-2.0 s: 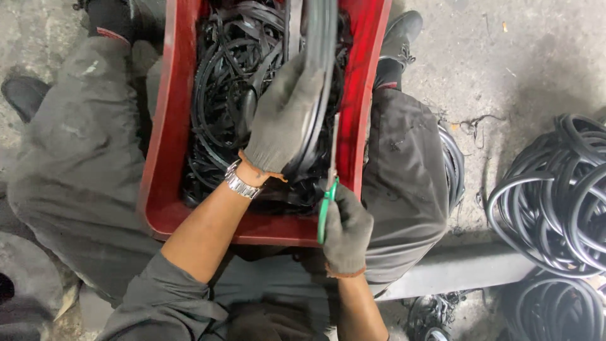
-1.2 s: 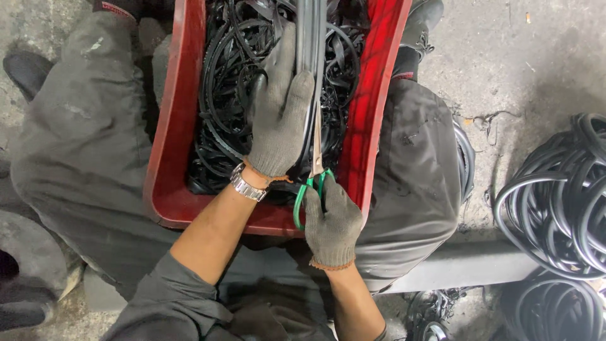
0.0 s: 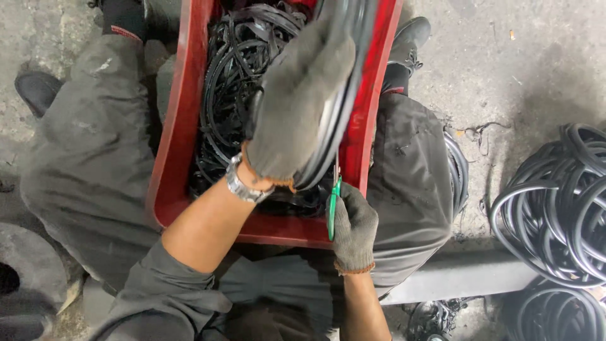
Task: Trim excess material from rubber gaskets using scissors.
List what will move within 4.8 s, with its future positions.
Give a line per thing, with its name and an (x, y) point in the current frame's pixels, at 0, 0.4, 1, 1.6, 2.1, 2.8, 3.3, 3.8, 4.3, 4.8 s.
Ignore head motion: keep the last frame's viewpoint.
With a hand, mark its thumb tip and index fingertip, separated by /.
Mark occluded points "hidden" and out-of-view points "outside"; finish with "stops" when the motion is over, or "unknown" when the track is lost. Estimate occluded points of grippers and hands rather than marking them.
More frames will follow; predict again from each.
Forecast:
green-handled scissors: (336, 185) (332, 184) (324, 179) (333, 155) (337, 162) (328, 203) (326, 191) (324, 180) (338, 179) (324, 211)
black rubber gasket: (347, 85) (330, 84) (328, 85) (320, 95) (329, 109) (343, 86) (338, 88) (325, 90) (344, 104) (330, 105)
left hand: (340, 48)/(355, 28) (325, 67)/(316, 31) (318, 79)/(312, 47) (311, 119)/(307, 88) (323, 92)/(324, 64) (336, 62)/(328, 26) (331, 77)/(322, 41) (318, 85)/(308, 53) (339, 114)/(328, 69) (328, 61)/(319, 31)
right hand: (337, 196)/(333, 187) (331, 201)/(336, 187) (319, 196)/(330, 181) (329, 171)/(337, 160) (338, 177)/(343, 166) (327, 220)/(331, 206) (321, 209)/(333, 194) (318, 196)/(331, 184) (337, 187)/(342, 177) (324, 229)/(328, 214)

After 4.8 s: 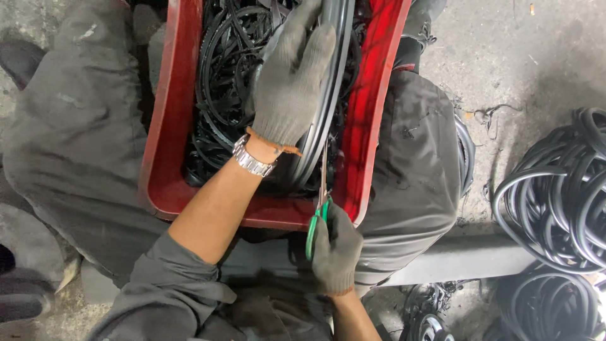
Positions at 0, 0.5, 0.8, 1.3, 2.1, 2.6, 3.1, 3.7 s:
green-handled scissors: (322, 199) (319, 190) (318, 183) (317, 168) (300, 170) (324, 99) hidden hidden
black rubber gasket: (331, 85) (333, 82) (325, 82) (316, 77) (285, 89) (242, 37) (359, 81) (400, 90)
left hand: (330, 34)/outside (329, 35)/(319, 0) (319, 38)/(307, 1) (305, 56)/(298, 20) (291, 57)/(288, 34) (259, 147)/(253, 76) (292, 134)/(320, 120) (339, 127)/(346, 132)
right hand: (322, 217)/(327, 202) (317, 211)/(324, 195) (312, 201)/(324, 187) (313, 186)/(318, 175) (300, 185)/(305, 174) (317, 121)/(333, 122) (350, 120)/(333, 110) (424, 155)/(377, 143)

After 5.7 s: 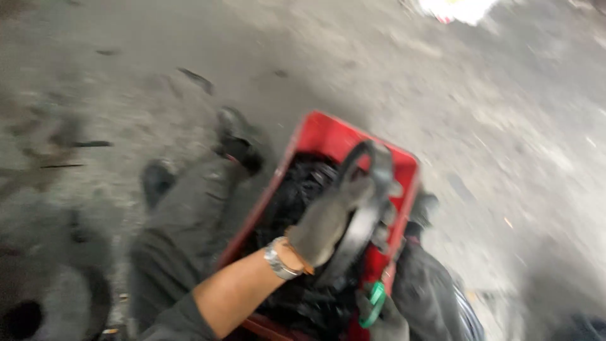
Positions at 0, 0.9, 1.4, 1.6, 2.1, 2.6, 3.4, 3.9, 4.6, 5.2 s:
green-handled scissors: (378, 294) (354, 308) (351, 308) (353, 305) (355, 289) (359, 276) (360, 262) (371, 288) (354, 291) (356, 273)
black rubber gasket: (365, 208) (363, 211) (361, 215) (361, 218) (358, 216) (360, 213) (346, 220) (381, 196) (362, 216) (358, 217)
left hand: (365, 184)/(394, 195) (357, 203)/(376, 206) (356, 202)/(374, 206) (357, 203)/(374, 207) (354, 208)/(370, 212) (354, 213)/(370, 217) (338, 183)/(357, 186) (373, 176)/(397, 180) (355, 207)/(373, 210) (347, 226)/(363, 235)
right hand: (362, 320)/(364, 314) (346, 329)/(365, 320) (342, 326)/(358, 320) (341, 322)/(358, 318) (343, 304)/(360, 301) (347, 293)/(366, 287) (354, 281)/(365, 273) (359, 307)/(377, 296) (343, 306)/(360, 303) (346, 288)/(360, 283)

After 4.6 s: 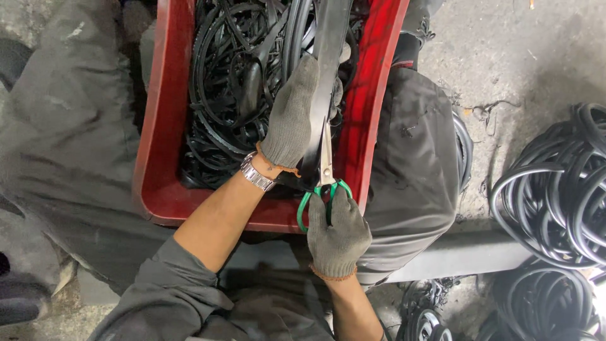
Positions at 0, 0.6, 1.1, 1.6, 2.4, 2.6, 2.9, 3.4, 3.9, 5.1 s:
green-handled scissors: (327, 175) (325, 159) (325, 141) (328, 170) (323, 170) (322, 165) (330, 148) (335, 120) (325, 173) (325, 158)
black rubber gasket: (324, 76) (319, 77) (304, 83) (318, 74) (327, 69) (324, 69) (333, 65) (319, 70) (321, 76) (328, 75)
left hand: (311, 65)/(341, 60) (305, 97)/(329, 101) (296, 132)/(314, 129) (302, 1)/(347, 18) (311, 64)/(347, 62) (310, 65)/(345, 63) (316, 79)/(348, 76) (306, 122)/(318, 122) outside/(352, 9) (312, 72)/(338, 81)
right hand: (315, 195)/(335, 187) (315, 180)/(332, 171) (319, 163)/(332, 154) (318, 192)/(337, 177) (310, 188)/(330, 183) (311, 182)/(327, 177) (316, 167)/(334, 162) (327, 143)/(339, 138) (316, 194)/(331, 183) (309, 176)/(331, 172)

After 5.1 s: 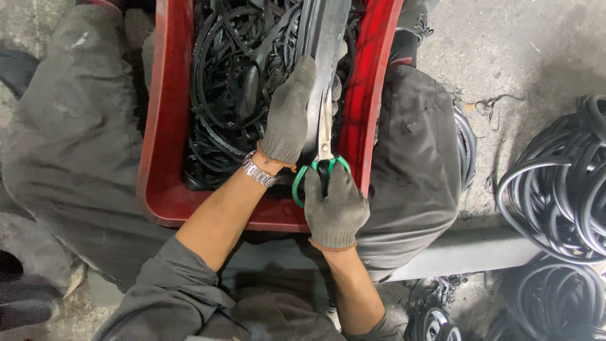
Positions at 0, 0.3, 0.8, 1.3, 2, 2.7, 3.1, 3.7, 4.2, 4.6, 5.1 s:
green-handled scissors: (325, 150) (328, 140) (341, 121) (332, 171) (331, 175) (328, 160) (333, 150) (328, 163) (341, 157) (342, 192) (350, 194)
black rubber gasket: (324, 66) (325, 63) (324, 72) (318, 83) (335, 79) (328, 75) (324, 78) (320, 80) (329, 99) (341, 99) (309, 81)
left hand: (307, 63)/(335, 73) (307, 80)/(335, 79) (310, 126)/(322, 138) outside/(348, 5) (326, 46)/(362, 44) (316, 94)/(341, 84) (311, 110)/(328, 104) (311, 114)/(331, 107) (306, 78)/(344, 95) (337, 13)/(375, 22) (296, 3)/(334, 24)
right hand: (310, 169)/(331, 163) (313, 160)/(332, 159) (332, 142)/(343, 141) (330, 191)/(336, 181) (319, 193)/(336, 189) (317, 177)/(331, 176) (324, 171)/(338, 160) (319, 180)/(331, 183) (338, 173)/(345, 168) (339, 211)/(342, 197) (339, 212)/(349, 199)

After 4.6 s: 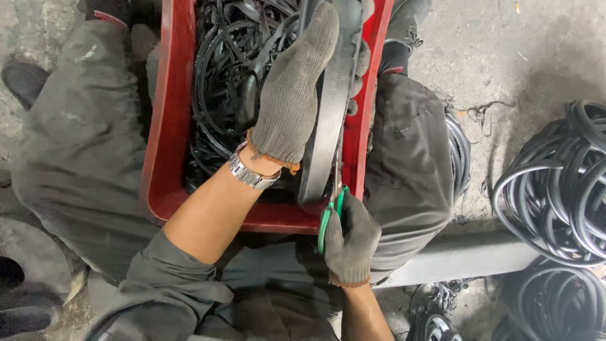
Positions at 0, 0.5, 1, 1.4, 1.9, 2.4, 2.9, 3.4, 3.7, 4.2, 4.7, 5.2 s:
green-handled scissors: (337, 189) (345, 192) (320, 190) (317, 179) (317, 172) (315, 182) (324, 165) (326, 156) (326, 193) (320, 169) (328, 142) (336, 179)
black rubber gasket: (334, 95) (305, 81) (311, 82) (307, 84) (308, 84) (300, 94) (318, 82) (312, 91) (316, 95) (314, 89) (317, 90) (322, 88)
left hand: (329, 14)/(365, 24) (292, 8)/(328, 28) (301, 18)/(332, 25) (296, 20)/(327, 30) (294, 46)/(326, 56) (285, 65)/(308, 72) (303, 96)/(327, 99) (292, 85)/(320, 81) (301, 43)/(336, 45) (300, 69)/(333, 63) (299, 99)/(314, 89) (314, 1)/(350, 35)
right hand: (334, 208)/(338, 195) (335, 209)/(345, 197) (313, 211)/(327, 203) (306, 197)/(324, 196) (305, 189)/(322, 192) (311, 200)/(324, 188) (312, 183)/(328, 184) (321, 175)/(328, 170) (320, 212)/(333, 200) (311, 188)/(326, 189) (323, 165)/(332, 164) (333, 198)/(338, 188)

